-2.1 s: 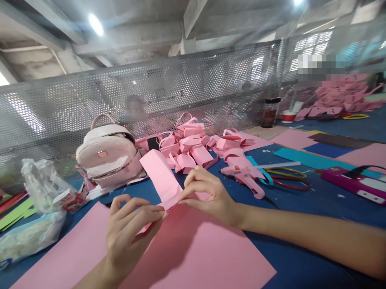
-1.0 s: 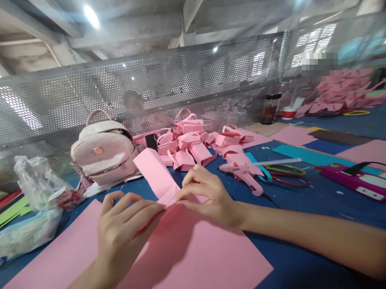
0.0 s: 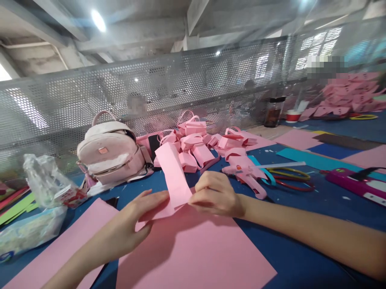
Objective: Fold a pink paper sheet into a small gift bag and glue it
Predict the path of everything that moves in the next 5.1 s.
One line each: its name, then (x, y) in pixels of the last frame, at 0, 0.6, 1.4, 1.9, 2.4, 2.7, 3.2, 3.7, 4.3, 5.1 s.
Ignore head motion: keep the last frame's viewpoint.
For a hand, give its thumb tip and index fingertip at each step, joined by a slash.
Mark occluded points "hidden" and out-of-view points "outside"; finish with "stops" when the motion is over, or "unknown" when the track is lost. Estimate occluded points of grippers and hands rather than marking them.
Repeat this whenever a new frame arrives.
creased pink paper sheet: (179, 195) (175, 195) (175, 200) stops
left hand: (148, 213)/(166, 197) (157, 216)/(177, 208) (170, 252)/(178, 219) (173, 249)/(179, 221) (179, 238)/(171, 233) (179, 235)/(172, 234) (177, 230)/(173, 234) (173, 238)/(179, 225) (168, 221)/(171, 225) (167, 221)/(171, 224)
right hand: (191, 202)/(191, 201) (193, 200)/(188, 201) (185, 190)/(192, 208) (188, 206)/(191, 205) (190, 206)/(189, 205) (192, 205)/(189, 205) (192, 205)/(188, 205) (184, 213)/(187, 203) (183, 211)/(185, 202) (185, 239)/(173, 228)

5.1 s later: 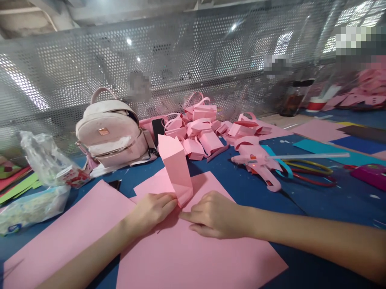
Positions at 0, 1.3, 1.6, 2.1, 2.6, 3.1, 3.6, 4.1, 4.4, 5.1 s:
creased pink paper sheet: (182, 189) (185, 186) (188, 184) (184, 188) (182, 189) (187, 185) (187, 184) (183, 188) stops
left hand: (173, 208)/(177, 211) (182, 207)/(178, 210) (183, 203)/(181, 206) (181, 204)/(174, 214) (180, 206)/(175, 213) (181, 204)/(178, 205) (180, 198)/(176, 206) (181, 201)/(173, 210) (178, 200)/(172, 210) (177, 203)/(175, 209)
right hand: (191, 227)/(179, 215) (190, 230)/(182, 219) stops

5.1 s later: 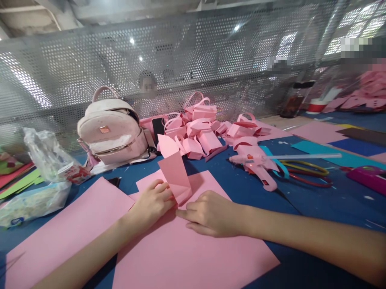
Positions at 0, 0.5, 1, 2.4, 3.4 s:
left hand: (174, 200)/(172, 206) (171, 200)/(173, 205) (167, 199)/(174, 204) (172, 204)/(173, 210) (167, 214)/(178, 213)
right hand: (187, 225)/(180, 214) (182, 224)/(177, 209) (186, 223)/(175, 213) (184, 227)/(180, 231) (186, 233)/(178, 229)

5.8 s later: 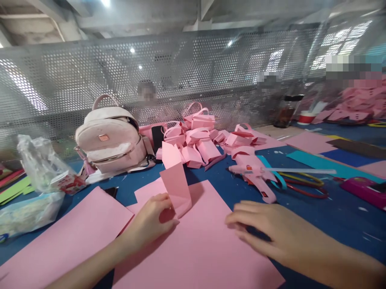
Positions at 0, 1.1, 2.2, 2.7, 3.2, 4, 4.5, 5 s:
creased pink paper sheet: (177, 196) (175, 184) (184, 188) (182, 178) (176, 177) (177, 172) (182, 148) (151, 204)
left hand: (176, 218)/(171, 221) (167, 189)/(179, 191) (171, 189)/(172, 184) (163, 183)/(162, 184) (160, 186)/(164, 182) (157, 187)/(154, 150) (148, 160)/(155, 157) (147, 167)/(153, 166)
right hand: (234, 225)/(231, 230) (184, 196)/(178, 202) (173, 186)/(171, 187) (162, 176)/(163, 179) (161, 175)/(157, 174) (166, 166)/(163, 167) (169, 180)/(169, 185) (170, 243)/(172, 246)

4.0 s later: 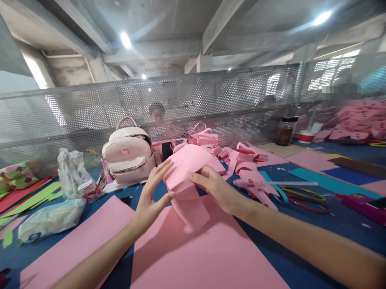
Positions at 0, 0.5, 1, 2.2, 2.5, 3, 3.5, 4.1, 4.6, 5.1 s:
creased pink paper sheet: (190, 178) (194, 161) (167, 208) (172, 207) (179, 226) (190, 239) (196, 207) (179, 203) (181, 213) (183, 219)
left hand: (176, 188)/(173, 162) (165, 171)/(169, 169) (163, 177)/(166, 177) (164, 185)/(166, 185) (175, 200)/(171, 203) (167, 183)/(171, 187) (169, 217)/(169, 216) (159, 178)/(161, 174) (162, 183)/(164, 176) (167, 185)/(169, 178)
right hand: (184, 173)/(180, 175) (186, 183)/(184, 188) (183, 241)/(185, 244) (196, 167)/(186, 164) (190, 176)/(183, 161) (192, 187)/(195, 189) (199, 167)/(200, 168) (194, 177)/(201, 182) (195, 187)/(201, 191) (196, 189)/(204, 195)

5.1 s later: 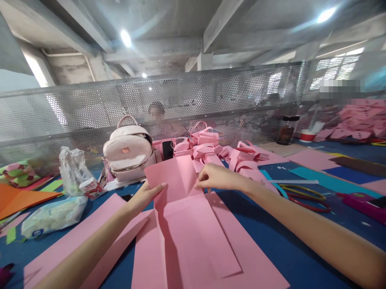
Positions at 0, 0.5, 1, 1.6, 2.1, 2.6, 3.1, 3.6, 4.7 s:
creased pink paper sheet: (184, 217) (184, 217) (185, 238) (181, 232) (181, 230) (179, 235) (186, 224) (190, 226) (198, 240)
left hand: (168, 183)/(169, 176) (168, 183)/(169, 178) (167, 204)/(170, 202) (167, 206)/(171, 206) (166, 204)/(169, 202) (168, 206)/(171, 203) (170, 196)/(170, 195) (168, 199)/(173, 199) (169, 215)/(165, 218)
right hand: (197, 187)/(205, 193) (198, 192)/(205, 193) (197, 222)/(197, 220) (201, 227)/(205, 230) (199, 219)/(208, 224) (197, 221)/(198, 222) (200, 211)/(216, 216) (200, 211)/(199, 211) unknown

